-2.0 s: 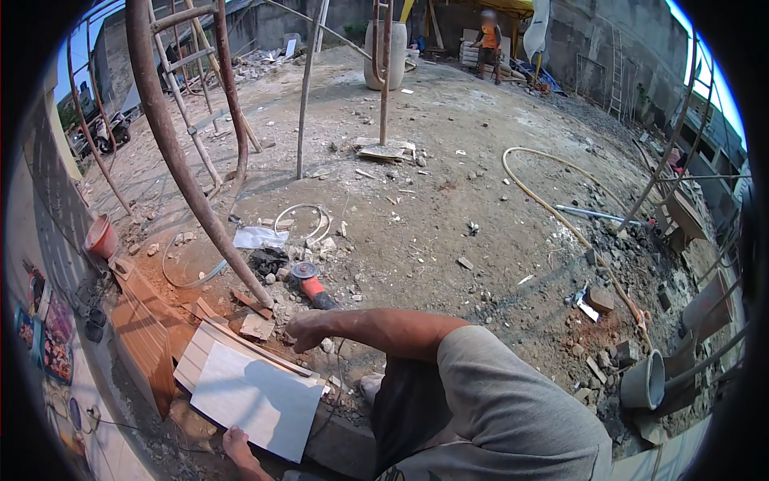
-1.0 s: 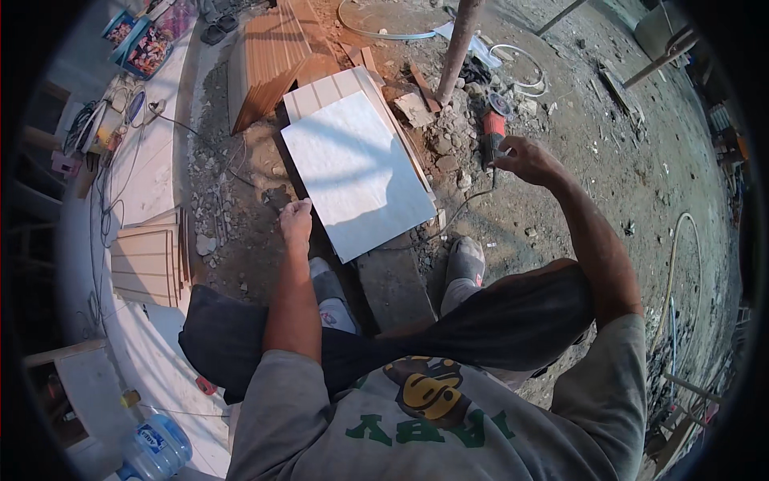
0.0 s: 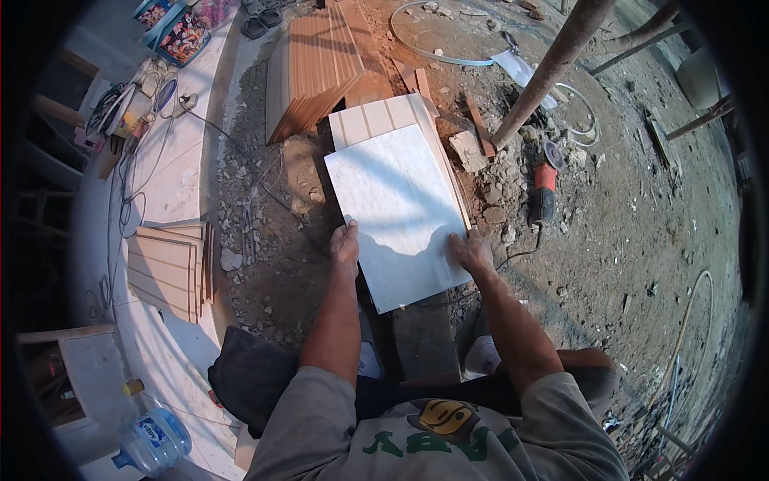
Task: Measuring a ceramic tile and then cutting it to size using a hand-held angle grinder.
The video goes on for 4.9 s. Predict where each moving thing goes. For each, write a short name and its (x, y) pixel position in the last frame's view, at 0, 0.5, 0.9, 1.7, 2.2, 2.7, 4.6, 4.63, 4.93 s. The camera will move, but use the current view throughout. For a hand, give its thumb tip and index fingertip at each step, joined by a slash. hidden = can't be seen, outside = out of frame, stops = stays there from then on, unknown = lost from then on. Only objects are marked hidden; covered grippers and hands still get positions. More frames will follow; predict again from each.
white ceramic tile: (398, 218) (400, 217) (401, 208) (430, 208) (590, 197) (585, 205) (575, 211) (574, 212) (571, 221)
beige striped tile: (375, 120) (375, 120) (375, 120) (375, 120) (375, 120) (407, 191) (322, 154) stops
left hand: (352, 220)/(353, 227) (357, 220)/(356, 219) (348, 205)/(356, 218) (355, 186)/(369, 188) (325, 168)/(333, 170) (345, 174)/(355, 185) (270, 171)/(285, 177) stops
right hand: (451, 235)/(467, 236) (449, 239)/(466, 232) (459, 214)/(463, 232) (486, 190)/(480, 205) (620, 215)/(621, 211) (626, 218)/(628, 219) (602, 200)/(606, 203) (601, 200)/(605, 203) (595, 204)/(602, 208)

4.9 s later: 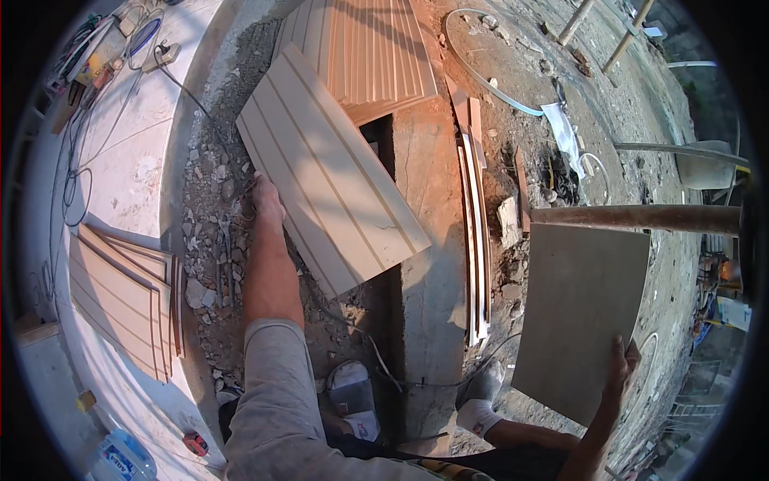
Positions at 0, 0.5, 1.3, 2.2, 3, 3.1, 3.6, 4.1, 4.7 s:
white ceramic tile: (579, 317) (566, 319) (524, 296) (446, 283) (450, 295) (455, 298) (455, 298) (455, 298) (445, 292)
beige striped tile: (327, 174) (303, 169) (296, 164) (307, 181) stops
long narrow tile strip: hidden hidden hidden (486, 195) (490, 218) (498, 220) (474, 267) (465, 278) (463, 291)
left hand: (256, 172)/(271, 181) (237, 151)/(244, 162) (255, 160)/(259, 164) (378, 286)/(371, 279) (363, 295)/(355, 271) (369, 295)/(357, 268) (422, 299)/(411, 278) (444, 299)/(435, 273) (430, 302)/(414, 270)
right hand: (619, 336)/(617, 329) (606, 333)/(603, 332) (584, 298)/(572, 304) (474, 248)/(469, 255) (492, 271)/(497, 275) (495, 278)/(501, 283) (458, 334)/(474, 328) (464, 341)/(476, 338) (447, 365)/(455, 356)

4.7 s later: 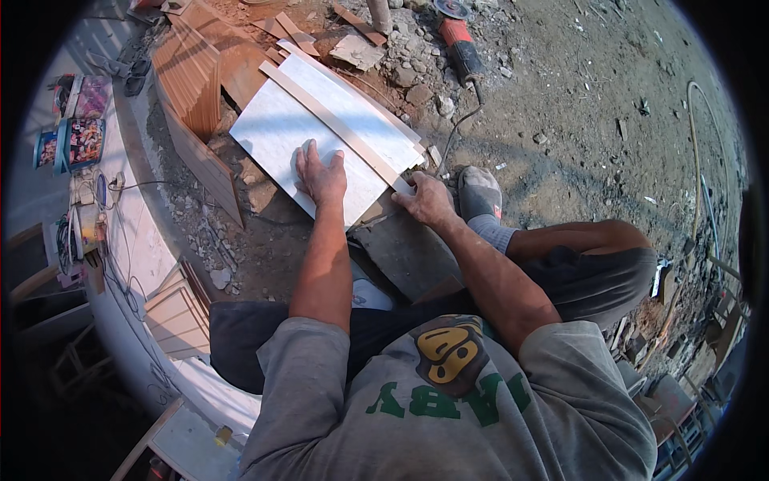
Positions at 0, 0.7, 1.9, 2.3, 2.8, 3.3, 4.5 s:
left hand: (340, 155)/(309, 144) (295, 178)/(291, 184) (326, 152)/(300, 139) (346, 157)/(324, 137) stops

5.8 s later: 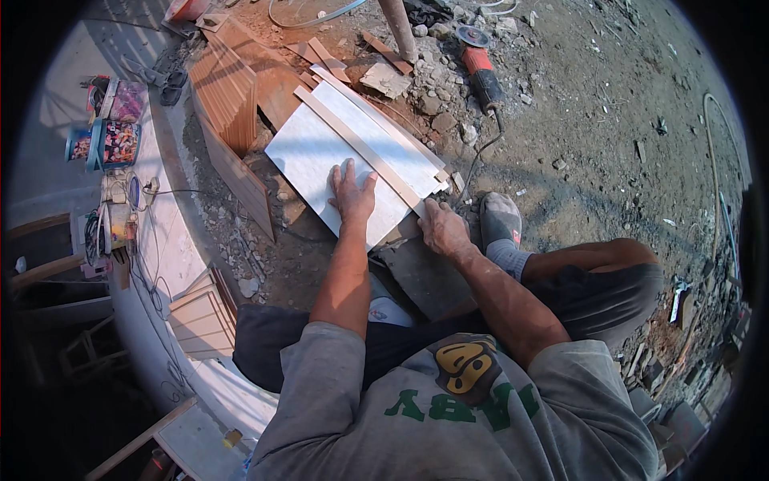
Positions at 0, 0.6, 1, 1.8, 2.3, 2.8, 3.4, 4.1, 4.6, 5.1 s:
red and black angle grinder: (479, 65) (479, 65) (479, 65) (479, 65) (479, 65) (475, 63) (488, 117) (525, 160) (485, 182) (505, 189)
left hand: (376, 176)/(350, 161) (381, 401)/(376, 359) outside outside (452, 171)/(453, 165) (400, 168)/(403, 179) (438, 165)/(440, 167) (498, 243)/(515, 228) (503, 253)/(502, 236) (506, 254)/(512, 241)
right hand: (422, 221)/(430, 207) (508, 159)/(509, 164) (533, 200)/(530, 200) (537, 195)/(532, 194) (503, 125)/(509, 131) (468, 83)/(486, 78) (471, 120)/(479, 134) (512, 156)/(498, 151) (516, 166)/(489, 163) (531, 175)/(489, 167)

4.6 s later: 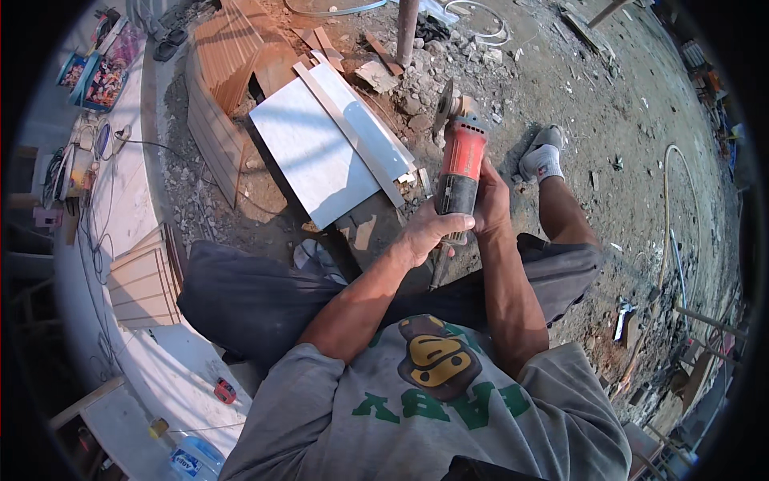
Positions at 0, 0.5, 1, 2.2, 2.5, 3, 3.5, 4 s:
red and black angle grinder: (461, 159) (478, 167) (483, 173) (465, 151) (463, 145) (454, 143) (448, 172) (444, 186)
left hand: (472, 221)/(468, 212) (473, 225)/(476, 220) (477, 228)/(476, 226) (351, 140)/(342, 112) (348, 142)/(340, 114) unknown
right hand: (486, 158)/(463, 152) (499, 167)/(462, 155) (501, 175)/(466, 165) (459, 167)/(463, 158) (457, 165)/(462, 158) (451, 166)/(461, 155) (450, 198)/(462, 178) (452, 214)/(462, 189)

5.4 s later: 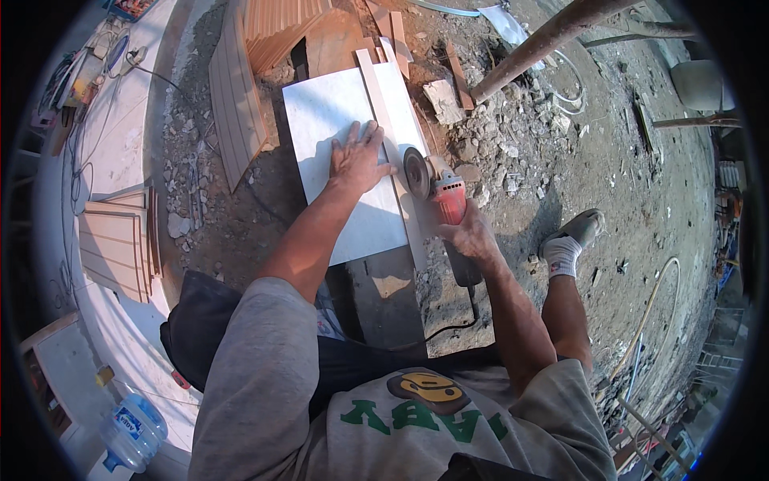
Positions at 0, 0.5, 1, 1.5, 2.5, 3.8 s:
long narrow tile strip: (390, 156) (393, 152) (390, 147) (389, 149) (367, 181) (336, 165)
red and black angle grinder: (448, 207) (438, 151) (410, 79) (446, 108) (460, 193) (400, 132)
left hand: (391, 170)/(379, 130) (396, 173)/(382, 132) (395, 174)/(382, 132) (397, 172)/(378, 130) (460, 271)/(454, 250) (343, 153)/(314, 146)
right hand: (442, 230)/(460, 207) (427, 173)/(450, 153) (400, 97)/(418, 91) (434, 129)/(446, 116) (463, 204)/(429, 189) (388, 175)/(406, 154)

